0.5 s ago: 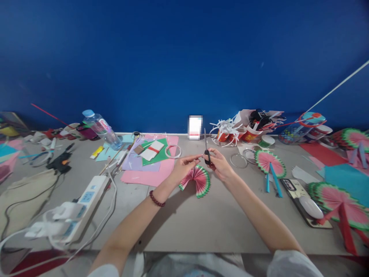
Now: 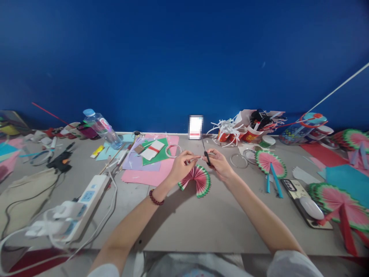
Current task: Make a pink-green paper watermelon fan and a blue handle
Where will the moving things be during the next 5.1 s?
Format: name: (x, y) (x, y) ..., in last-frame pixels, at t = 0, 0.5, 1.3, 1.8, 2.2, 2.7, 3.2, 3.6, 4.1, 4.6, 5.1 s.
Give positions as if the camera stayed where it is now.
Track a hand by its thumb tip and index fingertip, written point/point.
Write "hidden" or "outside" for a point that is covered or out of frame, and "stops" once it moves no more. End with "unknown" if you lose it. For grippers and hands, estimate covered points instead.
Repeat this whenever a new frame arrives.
black-handled scissors: (206, 154) (203, 157) (196, 160) stops
left hand: (198, 160)/(202, 156) (196, 162)/(198, 164) (187, 149)/(186, 150) (188, 150)/(187, 150) (188, 150)/(188, 151) stops
right hand: (203, 157)/(208, 153) (200, 163)/(204, 156) (193, 171)/(198, 165) (193, 172)/(197, 167) (194, 171)/(198, 167) (193, 170)/(198, 167) stops

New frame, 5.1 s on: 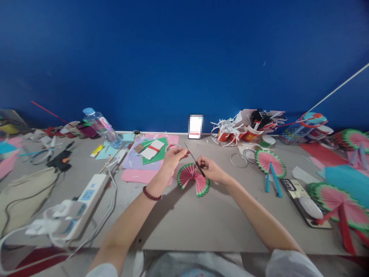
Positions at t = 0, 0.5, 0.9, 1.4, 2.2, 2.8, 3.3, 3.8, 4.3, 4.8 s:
black-handled scissors: (195, 161) (195, 160) (201, 156) (207, 154) (206, 148) stops
left hand: (189, 150)/(188, 152) (189, 150)/(187, 152) (189, 149)/(188, 150) (162, 134)/(160, 136) (191, 160)/(197, 159) (193, 159)/(194, 153) (198, 171)/(196, 161) (198, 168)/(197, 167) (196, 163)/(195, 163) (197, 164)/(196, 163)
right hand: (195, 169)/(200, 167) (194, 169)/(199, 167) (197, 162)/(203, 161) (210, 159)/(212, 157) (200, 158)/(198, 156) (202, 155)/(201, 156) (199, 168)/(197, 156) (198, 164)/(196, 152) (203, 155)/(203, 155) (200, 158)/(200, 154)

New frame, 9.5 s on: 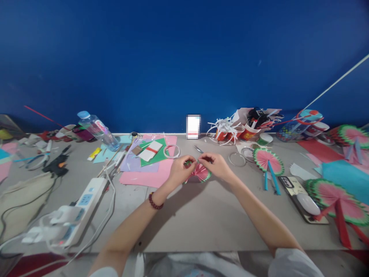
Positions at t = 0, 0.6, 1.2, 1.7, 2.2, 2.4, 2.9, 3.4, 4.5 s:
pink-green pleated paper fan without handle: (198, 170) (195, 178) (196, 182) stops
left hand: (195, 163)/(195, 164) (198, 164)/(197, 167) (173, 152)/(175, 154) (164, 148)/(166, 150) (166, 149)/(170, 149) (166, 146)/(167, 149) (164, 149)/(166, 150) unknown
right hand: (200, 160)/(198, 162) (198, 162)/(198, 162) (195, 167)/(196, 166) stops

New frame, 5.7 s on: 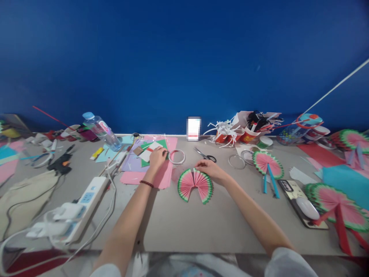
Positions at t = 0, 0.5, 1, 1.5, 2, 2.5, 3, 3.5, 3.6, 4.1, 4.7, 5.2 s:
pink-green pleated paper fan without handle: (195, 183) (195, 183) (195, 183) (195, 183) (195, 183) (191, 164) (184, 157) (183, 155) stops
small white tape strip: (194, 170) (194, 170) (194, 166) (194, 166) (192, 165) (197, 157) stops
left hand: (166, 152)/(168, 153) (166, 150)/(168, 151) (192, 164)/(191, 163) (192, 161)/(193, 162) (191, 161)/(193, 156) (192, 159)/(192, 160) (191, 156)/(190, 153) (193, 158)/(191, 154) stops
right hand: (195, 168)/(195, 168) (195, 168)/(195, 168) (196, 167)/(195, 164) (196, 166)/(195, 163) (197, 169)/(194, 166) (199, 158)/(198, 157) (199, 159)/(201, 155) (199, 162)/(199, 156) stops

